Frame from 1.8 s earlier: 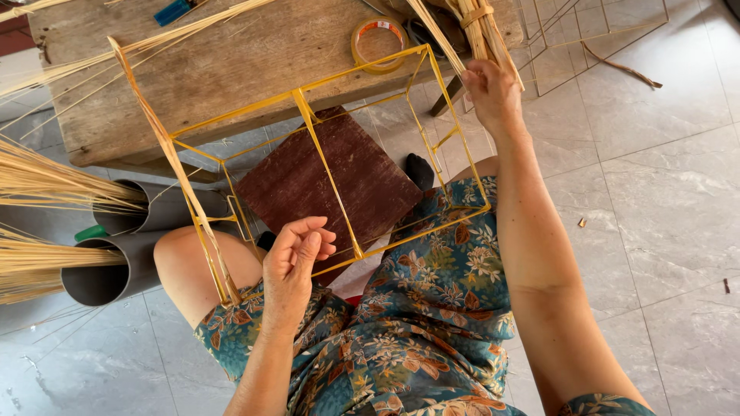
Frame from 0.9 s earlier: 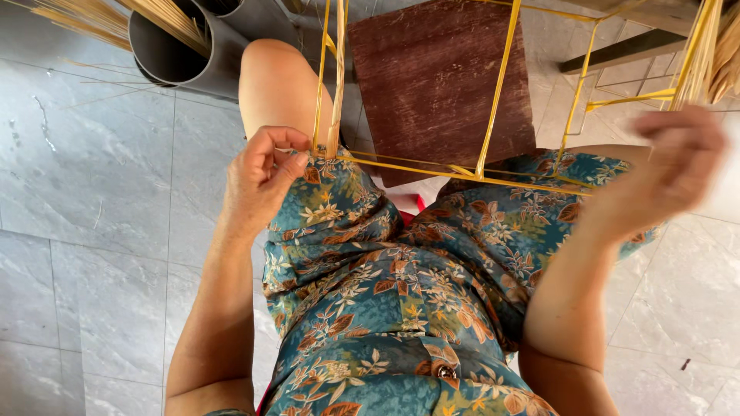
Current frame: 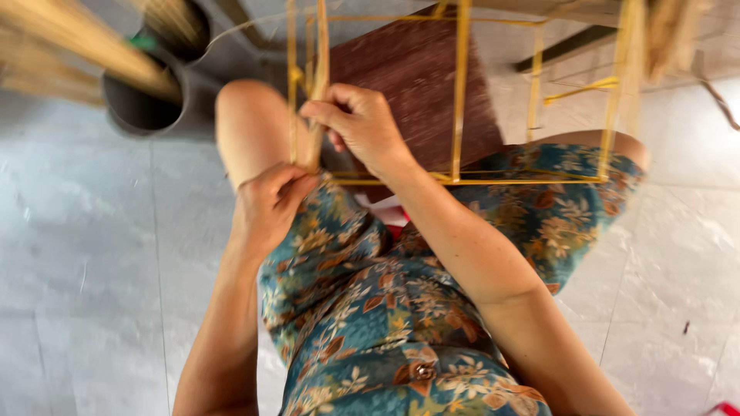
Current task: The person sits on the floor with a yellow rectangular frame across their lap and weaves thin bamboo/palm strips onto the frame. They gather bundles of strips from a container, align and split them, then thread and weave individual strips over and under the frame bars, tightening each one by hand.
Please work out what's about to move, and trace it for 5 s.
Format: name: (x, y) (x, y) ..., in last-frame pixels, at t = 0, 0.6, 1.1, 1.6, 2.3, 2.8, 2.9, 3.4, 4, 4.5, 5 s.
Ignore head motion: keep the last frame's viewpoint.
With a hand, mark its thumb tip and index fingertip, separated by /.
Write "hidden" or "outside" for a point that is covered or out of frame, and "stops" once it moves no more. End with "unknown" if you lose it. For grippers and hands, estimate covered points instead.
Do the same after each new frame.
yellow rectangular wire frame: (459, 87) (447, 83) (448, 81) (450, 80) (459, 93) (462, 101) stops
wide flat palm strip: (320, 69) (325, 2) outside (324, 5) (309, 96) (310, 104) (311, 105) (311, 106) (314, 108) (304, 100) (328, 97)
thin bamboo stick: hidden hidden hidden hidden (347, 121) (320, 164) (318, 165) (318, 172) (318, 188) (317, 180) (316, 181)
left hand: (313, 179)/(309, 179) (315, 175)/(313, 181) (313, 176)/(313, 183) (315, 177)/(320, 170) (311, 164)/(309, 169) (315, 163)/(307, 162) (317, 162)/(307, 163) (316, 165)/(302, 133) (314, 166)/(303, 121) (314, 166)/(326, 161) (321, 184)/(322, 174)
right hand: (308, 105)/(311, 111) outside outside outside (361, 72)/(361, 74) (324, 145)/(326, 145) (334, 120)/(337, 125) (314, 227)/(315, 243) (315, 254)/(317, 266) (310, 157)/(305, 113) (329, 166)/(335, 160)

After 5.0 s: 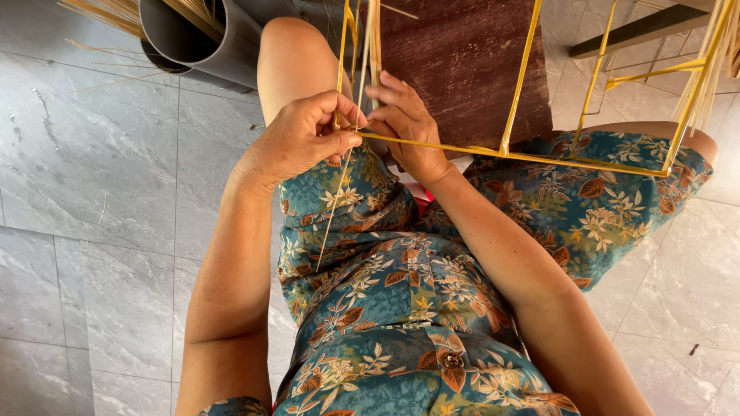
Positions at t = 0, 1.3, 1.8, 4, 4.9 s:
yellow rectangular wire frame: (520, 72) (525, 58) (523, 69) (526, 31) (530, 33)
wide flat palm strip: (375, 46) (399, 31) (397, 97) outside outside
thin bamboo stick: (354, 133) (355, 117) (355, 137) (361, 22) (362, 30)
left hand: (358, 137)/(360, 127) (368, 124)/(351, 130) (360, 120)/(353, 109) (378, 120)/(379, 132) (378, 121)/(378, 133)
right hand: (366, 122)/(374, 116) (378, 142)/(379, 97) (415, 217)/(415, 211) outside unknown

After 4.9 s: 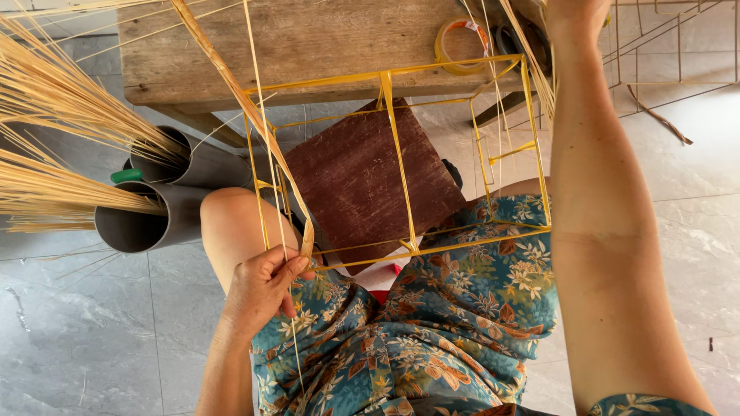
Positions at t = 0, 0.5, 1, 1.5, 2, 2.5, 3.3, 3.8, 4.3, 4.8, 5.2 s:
yellow rectangular wire frame: (399, 162) (400, 160) (401, 192) (407, 192) (404, 201) stops
wide flat palm strip: (254, 116) (276, 167) (295, 218) (303, 219) (301, 229) (301, 226) (294, 238) stops
thin bamboo stick: (275, 191) (283, 233) (286, 280) (289, 282) (286, 290) stops
thin bamboo stick: hidden hidden (329, 239) (311, 263) (307, 272) (310, 271) (293, 262) (307, 274) (325, 289) (317, 296) (315, 302)
left hand: (303, 258)/(308, 266) (302, 256)/(301, 263) (296, 255)/(295, 261) (301, 253)/(299, 256) (299, 256)/(296, 256) (299, 257)/(294, 254) (268, 299)/(255, 295) (287, 321)/(276, 312) (333, 350)/(327, 351) (260, 334)/(254, 342) (317, 337)/(312, 339)

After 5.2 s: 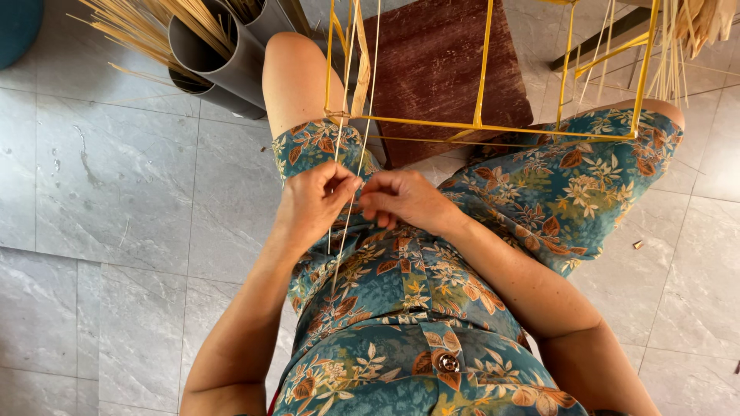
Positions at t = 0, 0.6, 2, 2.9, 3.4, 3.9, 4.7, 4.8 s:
wide flat palm strip: (364, 55) (364, 55) (364, 55) (364, 55) (364, 55) (364, 55) (357, 71) (356, 73)
thin bamboo stick: (340, 127) (340, 127) (340, 127) (340, 127) (340, 127) (340, 127) (334, 140) (333, 141)
thin bamboo stick: (363, 150) (384, 160) (367, 169) (372, 170) (366, 150) (370, 140) (359, 141) (357, 142)
left hand: (359, 180)/(352, 184) (344, 224)/(342, 233) (336, 213)/(335, 225) (337, 216)/(336, 226) (335, 214)/(337, 217) (355, 198)/(356, 200) (358, 97)/(352, 101) (358, 96)/(354, 100)
right hand: (365, 196)/(364, 203) (375, 174)/(374, 187) (381, 178)/(379, 192) (451, 135)/(449, 150) outside (374, 105)/(377, 110) (371, 54)/(369, 64) (371, 56)/(369, 67)

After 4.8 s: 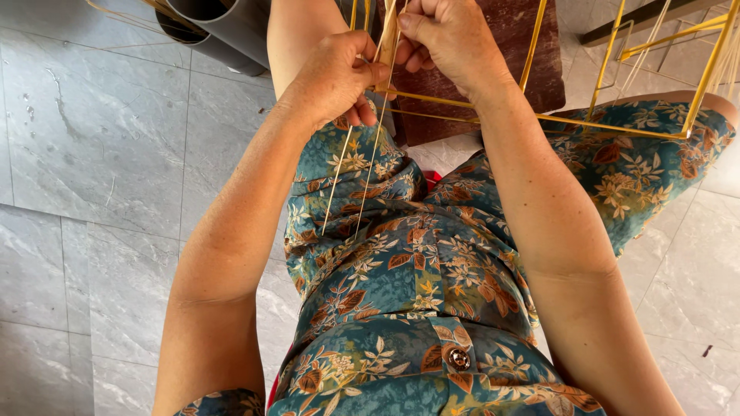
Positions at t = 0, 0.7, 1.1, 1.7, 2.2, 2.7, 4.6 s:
yellow rectangular wire frame: (532, 52) (535, 45) (533, 41) (535, 42) (536, 47) (533, 40) outside
wide flat palm strip: (388, 40) (395, 21) (379, 0) (425, 41) (440, 134) (457, 22) outside
thin bamboo stick: (353, 118) (356, 114) (358, 105) (360, 105) (360, 110) (363, 105) outside
thin bamboo stick: (379, 120) (380, 114) (383, 106) (385, 109) (391, 114) (389, 106) outside
left hand: (386, 67)/(381, 71) (384, 66)/(383, 62) (389, 70)/(394, 76) (397, 62)/(395, 81) (387, 99)/(388, 86) (398, 76)/(390, 82) (409, 78)/(405, 92)
right hand: (405, 19)/(400, 32) (403, 126)/(399, 104) (368, 75)/(384, 23) (426, 98)/(427, 92) (451, 142)/(430, 160) (425, 133)/(412, 123) outside

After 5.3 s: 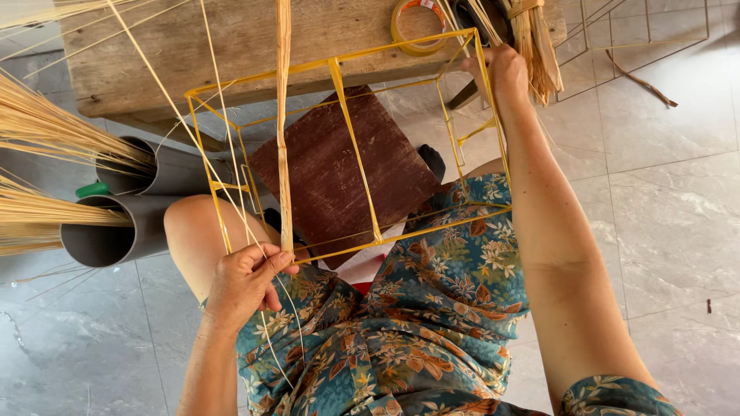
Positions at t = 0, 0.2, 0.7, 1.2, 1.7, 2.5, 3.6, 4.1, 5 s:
yellow rectangular wire frame: (353, 153) (352, 152) (354, 153) (355, 154) (355, 156) (359, 161) (365, 205) (365, 207) (359, 183)
wide flat palm strip: (282, 121) (282, 120) (282, 118) (281, 118) (281, 120) (284, 177) (286, 226) (285, 223) (314, 193)
thin bamboo stick: (220, 185) (221, 184) (222, 184) (221, 181) (226, 187) (252, 257) (258, 300) (258, 300) (251, 272)
thin bamboo stick: (237, 179) (237, 178) (237, 178) (237, 179) (239, 186) (266, 246) (276, 292) (276, 292) (270, 266)
thin bamboo stick: hidden hidden hidden hidden (490, 59) (365, 155) (298, 276) (300, 291) (294, 264)
left hand: (285, 254)/(289, 259) (285, 254)/(289, 260) (285, 254)/(289, 260) (285, 254)/(289, 262) (285, 253)/(290, 260) (286, 250)/(290, 253) (285, 249)/(275, 243) (285, 251)/(288, 240) (288, 250)/(295, 255)
right hand: (464, 61)/(470, 57) (466, 62)/(474, 54) (484, 46)/(489, 38) (471, 45)/(480, 37) (491, 44)/(487, 41) (386, 116)/(397, 116) (298, 300)/(307, 312) (304, 333)/(316, 344) (319, 254)/(318, 252)

